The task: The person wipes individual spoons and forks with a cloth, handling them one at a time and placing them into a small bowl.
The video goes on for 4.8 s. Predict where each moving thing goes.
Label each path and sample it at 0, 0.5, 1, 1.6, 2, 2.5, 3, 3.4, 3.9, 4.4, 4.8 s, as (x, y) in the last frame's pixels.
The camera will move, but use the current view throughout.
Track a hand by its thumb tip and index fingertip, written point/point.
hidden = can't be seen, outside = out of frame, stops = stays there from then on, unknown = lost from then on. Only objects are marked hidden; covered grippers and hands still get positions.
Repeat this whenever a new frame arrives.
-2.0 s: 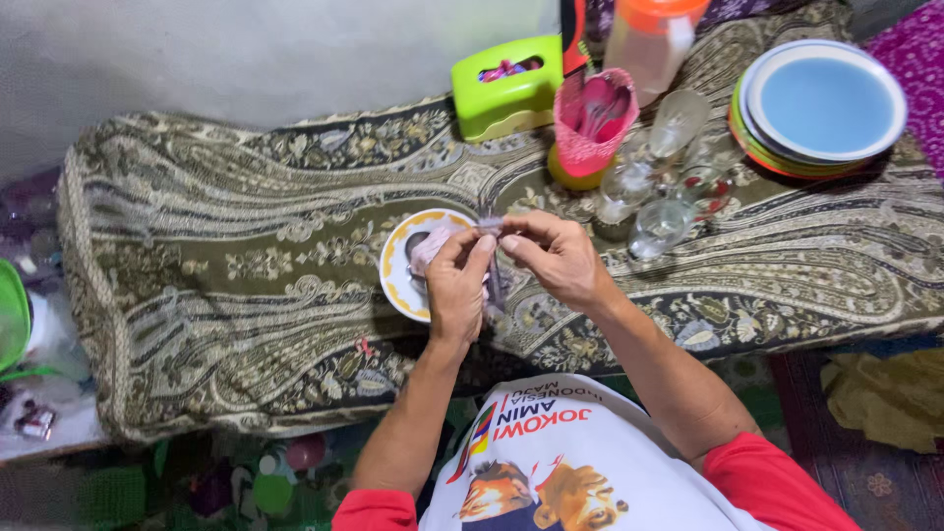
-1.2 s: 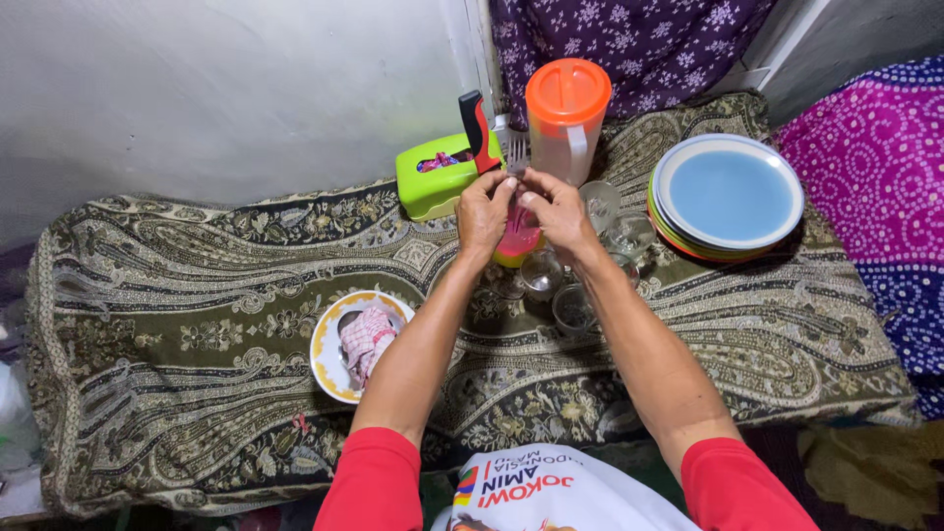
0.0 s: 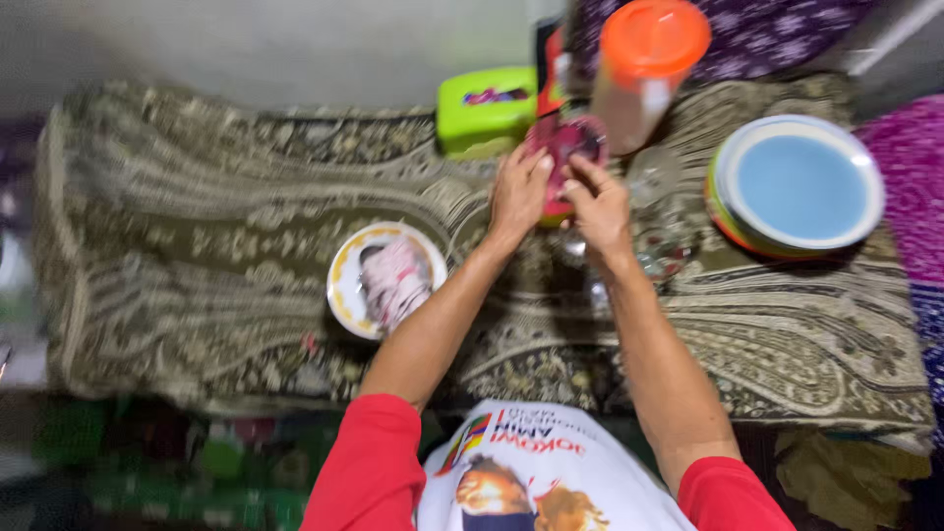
red and white checkered cloth: (394, 280) (394, 280) (373, 309) (442, 271) (455, 278) (456, 286) (438, 292) (438, 290) (437, 293) (427, 294) (376, 312)
metal spoon: hidden hidden hidden hidden hidden (379, 311) (372, 316) (367, 328) (362, 323) (338, 322) (321, 334)
left hand: (546, 162)/(544, 150) (304, 282)/(344, 265) (288, 320)/(331, 302) (361, 334)/(363, 318) (393, 314)/(402, 300) (375, 321)/(377, 313) (381, 329)/(362, 314) (364, 331)/(353, 313) (366, 329)/(354, 309) (346, 311)/(340, 297) (377, 314)/(382, 305)
right hand: (568, 187)/(573, 163) (381, 313)/(395, 267) (371, 323)/(348, 280) (427, 282)/(437, 250) (444, 291)/(456, 257) (448, 296)/(458, 260) (434, 304)/(440, 266) (434, 302)/(440, 265) (431, 305)/(438, 268) (422, 312)/(429, 271) (371, 340)/(371, 302)

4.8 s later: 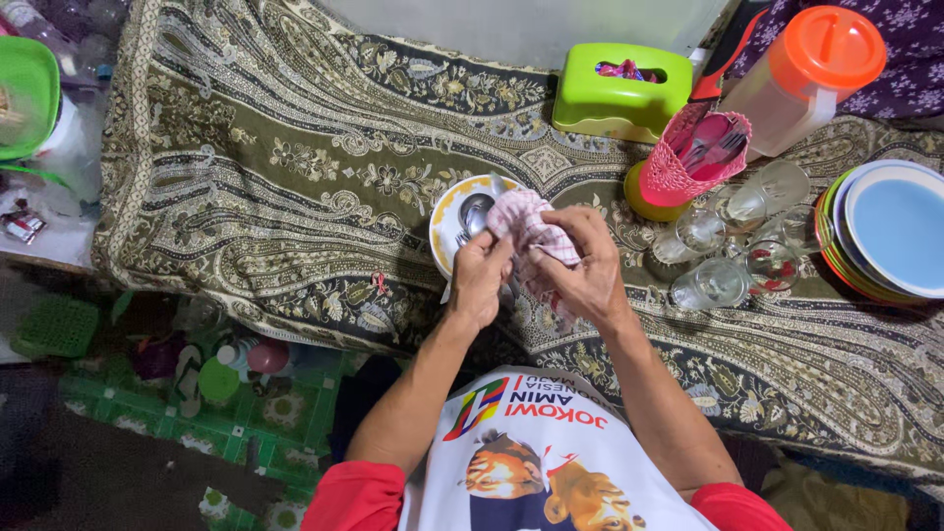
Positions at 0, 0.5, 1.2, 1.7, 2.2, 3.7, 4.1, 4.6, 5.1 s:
red and white checkered cloth: (531, 233) (553, 240) (525, 244) (555, 233) (506, 253) (515, 259) (520, 257) (529, 250) (516, 257)
metal spoon: (493, 229) (506, 235) (500, 261) (495, 271) (489, 282) (489, 282) (495, 284) (497, 280) (487, 324)
left hand: (511, 239)/(517, 232) (506, 256)/(516, 235) (494, 275)/(511, 256) (477, 266)/(488, 255) (495, 290)/(509, 275) (484, 292)/(492, 275) (485, 297)/(493, 275) (489, 290)/(491, 276) (494, 285)/(508, 301)
right hand: (535, 256)/(545, 218) (556, 246)/(554, 206) (511, 258)/(526, 221) (550, 230)/(555, 194) (496, 266)/(506, 224) (507, 275)/(515, 229) (510, 267)/(517, 226) (525, 254)/(529, 217) (500, 274)/(509, 239)

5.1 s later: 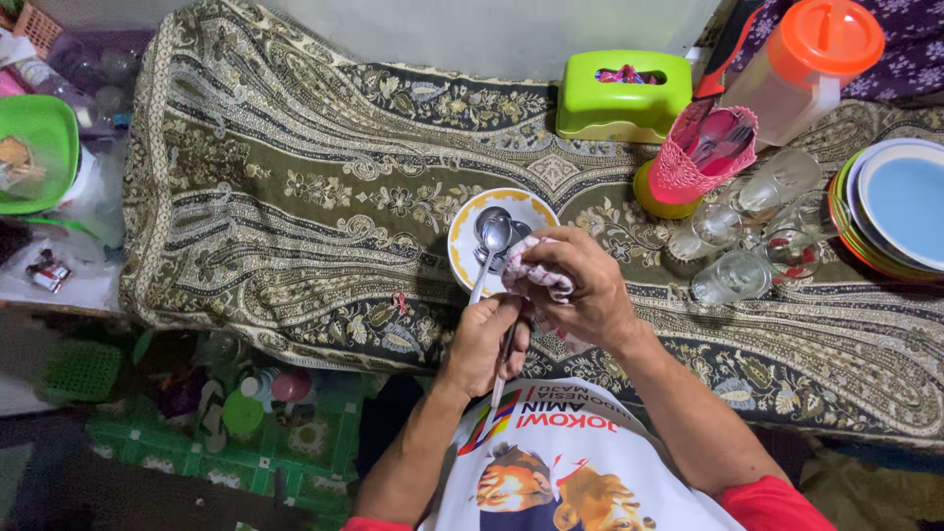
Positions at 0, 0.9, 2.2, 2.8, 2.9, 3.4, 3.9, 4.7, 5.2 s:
red and white checkered cloth: (535, 271) (560, 304) (540, 356) (539, 262) (545, 259) (566, 239) (546, 275) (561, 267) (505, 310)
metal spoon: (509, 339) (523, 284) (478, 236) (514, 299) (514, 298) (520, 284) (518, 300) (519, 265) (491, 246)
left hand: (514, 300)/(528, 315) (518, 295)/(517, 302) (483, 223)/(497, 225) (522, 290)/(533, 301) (522, 289)/(537, 301) (519, 289)/(538, 286) (517, 309)/(532, 296) (518, 290)/(525, 269) (449, 248)/(498, 225)
right hand: (521, 289)/(528, 254) (530, 281)/(528, 269) (511, 342)/(504, 335) (528, 268)/(539, 236) (532, 264)/(540, 231) (549, 241)/(569, 207) (540, 285)/(541, 243) (557, 263)/(557, 226) (500, 321)/(498, 290)

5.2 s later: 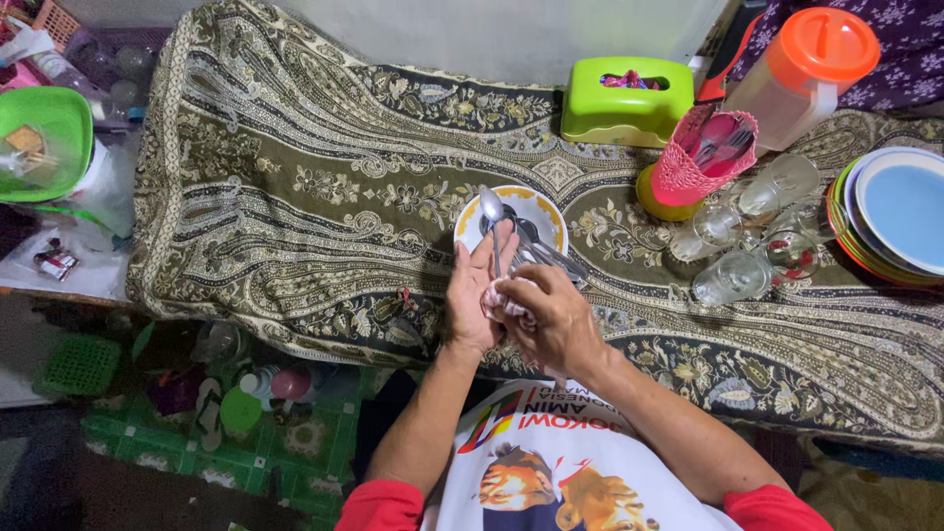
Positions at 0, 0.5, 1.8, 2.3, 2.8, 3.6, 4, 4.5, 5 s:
red and white checkered cloth: (509, 305) (541, 252) (567, 230) (531, 276) (527, 271) (535, 255) (571, 239) (520, 267) (502, 268)
metal spoon: (496, 243) (523, 299) (523, 273) (509, 243) (508, 241) (516, 306) (511, 274) (495, 284) (482, 286)
left hand: (454, 245)/(502, 223) (532, 301)/(541, 262) (523, 286)/(540, 272) (484, 253)/(524, 240) (469, 256)/(524, 239) (530, 306)/(540, 272) (501, 293)/(512, 276) (478, 296)/(492, 278) (471, 304)/(480, 285)
right hand: (503, 316)/(502, 285) (531, 253)/(540, 222) (560, 240)/(567, 206) (526, 275)/(523, 243) (528, 272)/(527, 241) (542, 257)/(535, 223) (558, 220)/(565, 198) (512, 253)/(512, 227) (487, 256)/(494, 234)

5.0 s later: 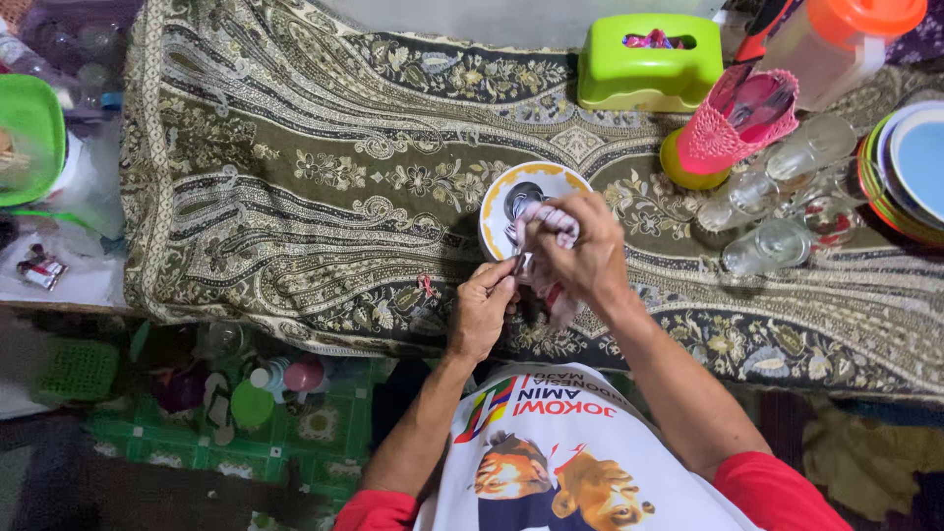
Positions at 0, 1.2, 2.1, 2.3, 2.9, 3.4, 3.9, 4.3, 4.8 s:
red and white checkered cloth: (546, 243) (571, 205) (571, 205) (571, 205) (571, 205) (571, 205) (571, 205) (552, 238) (549, 232)
metal spoon: (519, 263) (579, 197) (798, 48) (768, 58) (751, 70) (747, 100) stops
left hand: (512, 283)/(520, 263) (591, 209)/(593, 198) (842, 40)/(837, 29) (800, 54)/(789, 49) (765, 79)/(755, 73) (765, 74)/(756, 59) (678, 129)/(666, 116) (527, 188)/(535, 181) (510, 223)/(505, 208)
right hand: (536, 233)/(542, 209) (622, 201)/(605, 187) (849, 54)/(840, 25) (810, 60)/(797, 37) (788, 62)/(769, 64) (832, 67)/(810, 56) (734, 142)/(716, 130) (579, 221)/(588, 185) (559, 223)/(560, 203)

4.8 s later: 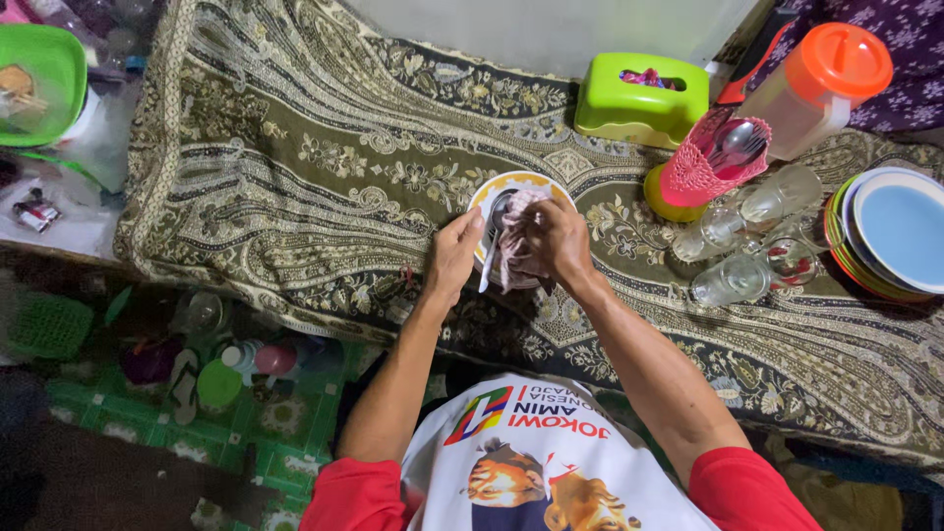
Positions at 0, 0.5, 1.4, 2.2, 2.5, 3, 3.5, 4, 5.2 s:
red and white checkered cloth: (521, 236) (513, 240) (539, 235) (563, 252) (573, 261) (604, 243) (603, 248) (614, 250) (589, 271)
left hand: (481, 219)/(480, 207) (487, 216)/(488, 201) (517, 207)/(509, 198) (550, 241)/(556, 212) (546, 225)/(552, 213) (562, 237)/(525, 195) (576, 243)/(559, 203) (564, 250)/(570, 223) (590, 265)/(585, 241)
right hand: (530, 227)/(532, 209) (512, 239)/(533, 200) (620, 208)/(586, 196) (632, 219)/(620, 194) (594, 242)/(583, 220) (608, 228)/(611, 201) (608, 235)/(596, 226) (665, 213)/(636, 213) (619, 242)/(602, 210)

